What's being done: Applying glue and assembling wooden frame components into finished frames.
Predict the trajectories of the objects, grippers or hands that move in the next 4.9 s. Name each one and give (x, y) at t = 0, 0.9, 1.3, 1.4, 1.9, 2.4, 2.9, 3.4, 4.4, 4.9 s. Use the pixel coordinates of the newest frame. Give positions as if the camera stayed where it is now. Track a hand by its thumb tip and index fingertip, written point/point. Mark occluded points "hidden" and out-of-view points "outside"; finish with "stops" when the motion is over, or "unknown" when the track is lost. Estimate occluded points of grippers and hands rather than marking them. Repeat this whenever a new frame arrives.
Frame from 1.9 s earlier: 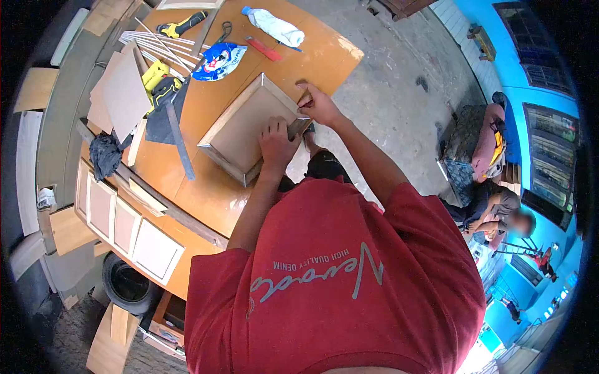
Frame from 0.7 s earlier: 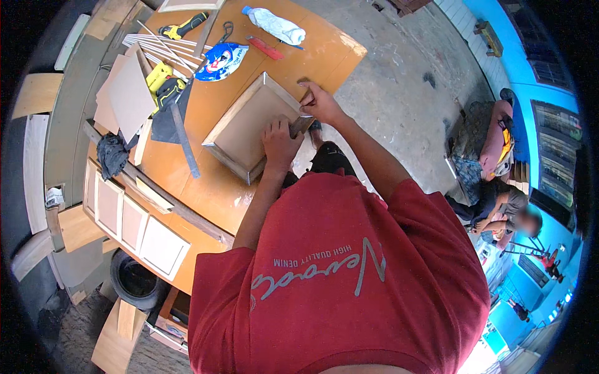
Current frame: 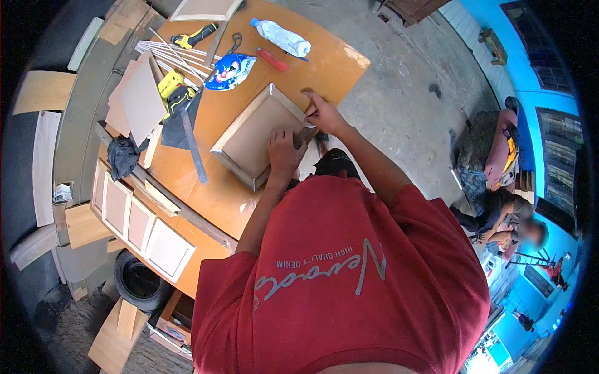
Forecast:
left hand: (303, 143)/(293, 133) (267, 105)/(257, 96) (267, 105)/(258, 97) (266, 106)/(259, 97) (267, 107)/(260, 97) (267, 107)/(260, 97) (266, 107)/(259, 96) (268, 105)/(258, 96) (289, 164)/(290, 157) (286, 146)/(287, 141)
right hand: (308, 120)/(306, 96) (285, 105)/(294, 80) (286, 106)/(295, 82) (285, 106)/(294, 82) (287, 107)/(295, 82) (287, 106)/(294, 81) (285, 107)/(293, 80) (294, 104)/(296, 81) (280, 114)/(279, 92) (274, 108)/(270, 92)

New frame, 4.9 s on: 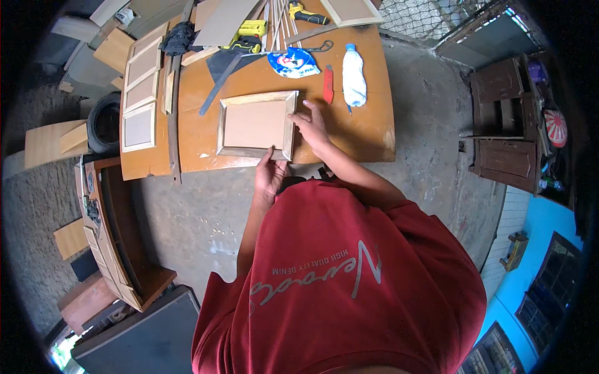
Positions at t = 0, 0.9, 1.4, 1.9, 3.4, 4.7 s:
right hand: (289, 116)/(303, 103) (279, 112)/(288, 98) (274, 110)/(301, 92) (277, 105)/(304, 87) (305, 98)/(314, 80) (297, 113)/(303, 93)

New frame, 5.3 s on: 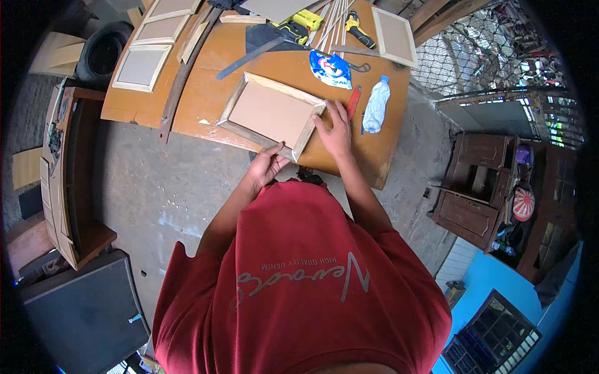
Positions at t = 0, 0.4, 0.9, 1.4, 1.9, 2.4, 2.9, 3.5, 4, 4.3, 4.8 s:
plastic bottle of white glue: (376, 107) (376, 107) (376, 107) (376, 107) (376, 107) (376, 106) (374, 100) (379, 130) (338, 227) (343, 229) (392, 209)
blue bottle cap: (385, 79) (385, 79) (385, 79) (385, 79) (385, 79) (386, 79) (381, 78) (385, 98) (325, 191) (341, 205) (403, 183)
left hand: (280, 143)/(287, 144) (281, 142)/(288, 143) (281, 142)/(287, 143) (281, 143)/(287, 143) (275, 146)/(278, 145) (267, 151)/(271, 151) (260, 161)/(263, 158) (273, 174)/(274, 171) (346, 225)/(344, 208) (356, 233)/(345, 222) (396, 208)/(390, 194)
right hand: (315, 118)/(329, 101) (315, 118)/(329, 101) (312, 118)/(324, 103) (318, 112)/(318, 105) (378, 104)/(380, 100) (382, 102)/(403, 104) (360, 106)/(396, 99) (372, 139)/(408, 125) (343, 253)/(387, 216) (374, 250)/(409, 207) (423, 179)/(423, 152)

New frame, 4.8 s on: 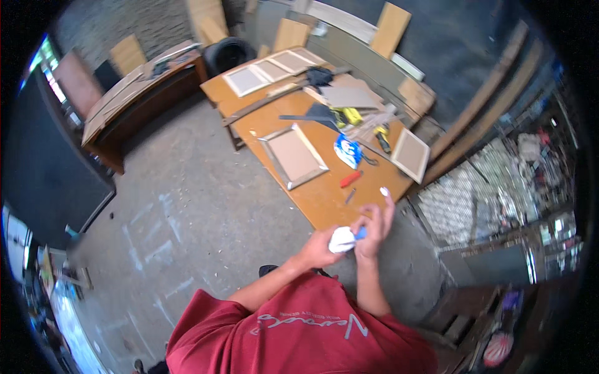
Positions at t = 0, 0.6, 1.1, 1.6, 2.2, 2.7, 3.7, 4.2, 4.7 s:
plastic bottle of white glue: (340, 241) (316, 213) (341, 199) (377, 219) (401, 219) (399, 217) (398, 232) (387, 234) (346, 173)
blue bottle cap: (361, 233) (358, 218) (373, 212) (390, 224) (405, 212) (406, 211) (409, 208) hidden hidden
left hand: (345, 251)/(345, 236) (345, 242)/(352, 229) (351, 240)/(355, 233) (370, 237)/(369, 217) (386, 231)/(381, 213) (380, 228)/(373, 208) (372, 236)/(382, 221) (355, 231)/(382, 239) (342, 203)/(365, 197)
right hand: (374, 210)/(382, 194) (391, 193)/(374, 171) (396, 194)/(385, 173) (414, 195)/(405, 191) (425, 195)/(417, 174) (392, 188)/(410, 162) (401, 198)/(424, 164) (396, 194)/(415, 160) (382, 153)/(401, 111)

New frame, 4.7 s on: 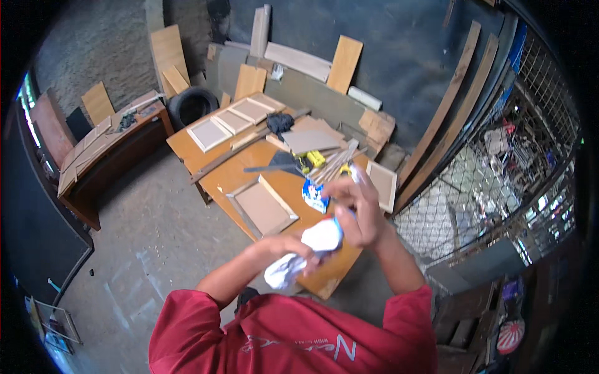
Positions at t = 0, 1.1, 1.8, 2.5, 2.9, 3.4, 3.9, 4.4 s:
plastic bottle of white glue: (304, 252) (228, 220) (204, 210) (205, 220) (206, 222) (198, 207) (236, 237) (237, 248)
blue bottle cap: hidden hidden hidden (232, 221) (238, 218) (245, 214) (252, 210) (261, 238)
left hand: (311, 261)/(334, 250) (243, 243)/(259, 212) (219, 230)/(228, 203) (213, 242)/(227, 219) (214, 241)/(224, 223) (209, 225)/(214, 214) (245, 252)/(249, 235) (250, 271)/(258, 250)
right hand: (342, 207)/(354, 164) (254, 225)/(251, 187) (243, 219)/(245, 181) (240, 219)/(222, 193) (236, 215)/(226, 182) (271, 216)/(274, 197) (255, 217)/(282, 199) (256, 237)/(287, 212)

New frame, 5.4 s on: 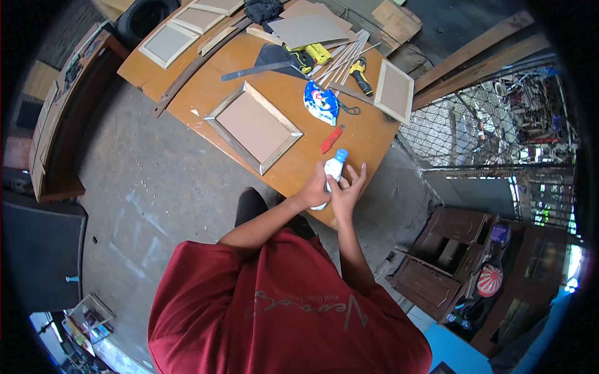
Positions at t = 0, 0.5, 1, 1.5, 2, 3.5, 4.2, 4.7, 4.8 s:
plastic bottle of white glue: (329, 178) (339, 175) stops
blue bottle cap: (343, 154) (352, 145) stops
left hand: (338, 188)/(330, 164) (256, 169)/(246, 169) (251, 159)/(232, 161) (252, 159)/(233, 160) (252, 159)/(233, 161) (224, 227)/(223, 234) (232, 232)/(231, 237) (224, 229)/(221, 232) (221, 231)/(219, 234)
right hand: (330, 179)/(364, 165) (344, 162)/(373, 153) (269, 182)/(273, 157) (267, 187)/(266, 162) (269, 191)/(265, 166) (268, 188)/(266, 167) (295, 158)/(295, 147) (294, 147)/(309, 129) (292, 146)/(309, 129)

